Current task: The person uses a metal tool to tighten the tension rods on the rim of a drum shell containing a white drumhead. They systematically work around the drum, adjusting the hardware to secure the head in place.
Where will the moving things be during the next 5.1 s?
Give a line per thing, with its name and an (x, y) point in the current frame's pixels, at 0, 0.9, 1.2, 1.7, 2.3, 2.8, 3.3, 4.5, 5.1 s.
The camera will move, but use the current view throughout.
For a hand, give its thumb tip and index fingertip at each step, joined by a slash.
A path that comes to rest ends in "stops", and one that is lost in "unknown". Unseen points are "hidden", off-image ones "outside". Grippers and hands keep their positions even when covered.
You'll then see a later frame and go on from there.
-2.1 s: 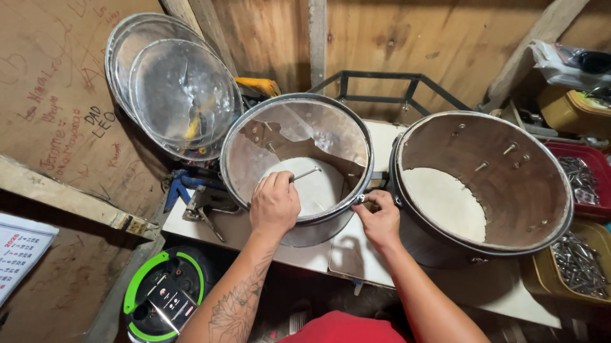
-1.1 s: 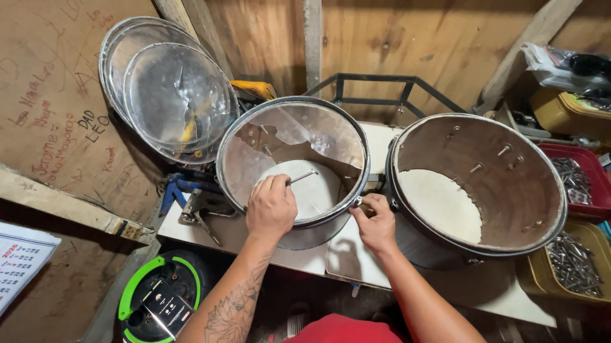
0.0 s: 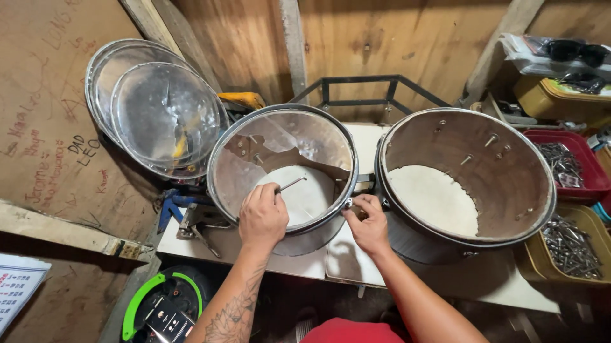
metal hex key: (290, 184) (291, 183) (291, 183) (364, 202) (361, 200) (360, 199) (360, 201) hidden hidden
left hand: (278, 197)/(278, 189) (278, 197)/(278, 189) (278, 196)/(279, 188) (352, 207)/(351, 197) (353, 203)/(350, 191) (354, 199)/(345, 195) (356, 201)/(348, 193) (374, 192)/(370, 194) outside
right hand: (345, 210)/(349, 203) (344, 211)/(351, 202) (344, 212)/(351, 202) (352, 213)/(348, 207) (348, 212)/(353, 206) (346, 211)/(349, 207) (348, 212)/(348, 207) (370, 271)/(372, 265) outside/(470, 342)

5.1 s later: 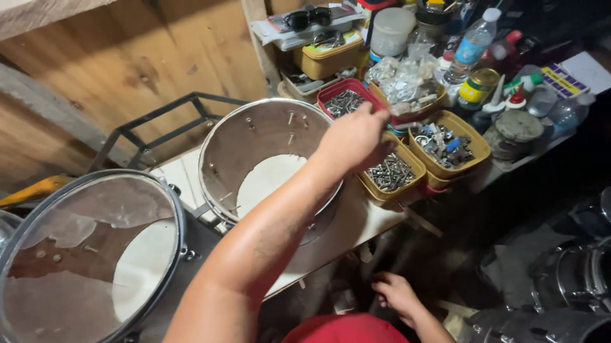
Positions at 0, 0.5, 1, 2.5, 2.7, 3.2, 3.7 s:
torn clear drumhead: (93, 257) (93, 257) (93, 257) (93, 257) (93, 257) (94, 250) (79, 259)
left hand: (391, 145)/(384, 121) (113, 234)/(117, 223) outside/(92, 340) outside outside (33, 320)/(26, 331) (3, 340)/outside
right hand: (373, 286)/(368, 280) (369, 243)/(368, 242) (279, 270)/(276, 266) (334, 283)/(331, 276) (288, 295)/(286, 289) (172, 210)/(189, 196) (164, 210)/(193, 198)

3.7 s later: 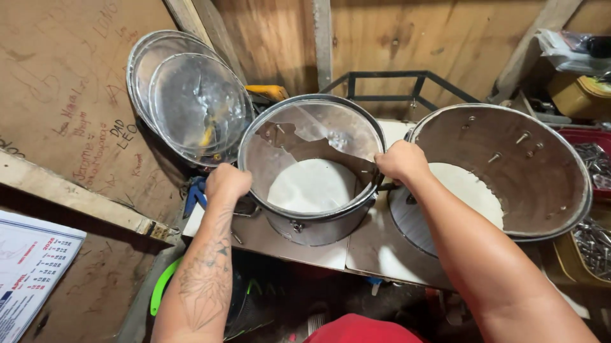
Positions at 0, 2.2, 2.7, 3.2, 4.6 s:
metal drum hoop: (311, 156) hidden hidden (431, 156) (310, 162)
torn clear drumhead: (311, 152) (217, 44) (207, 102) (203, 107) (203, 107)
left hand: (244, 174)/(233, 177) (112, 44)/(110, 48) (165, 102)/(156, 99) (224, 117)/(225, 117) (242, 149)/(246, 158)

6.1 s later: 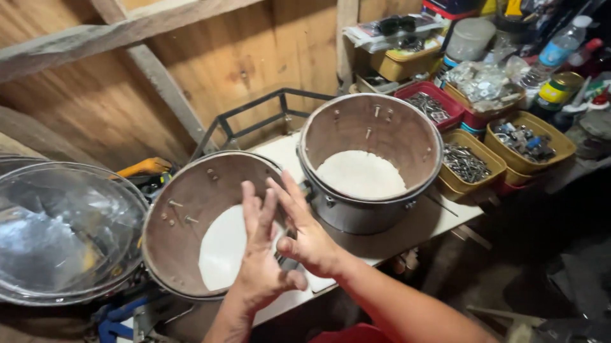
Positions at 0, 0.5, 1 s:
left hand: (302, 286)/(271, 196) (416, 232)/(405, 188) (332, 233)/(315, 223)
right hand: (282, 247)/(271, 183) (380, 253)/(354, 227) (435, 196)/(419, 173)

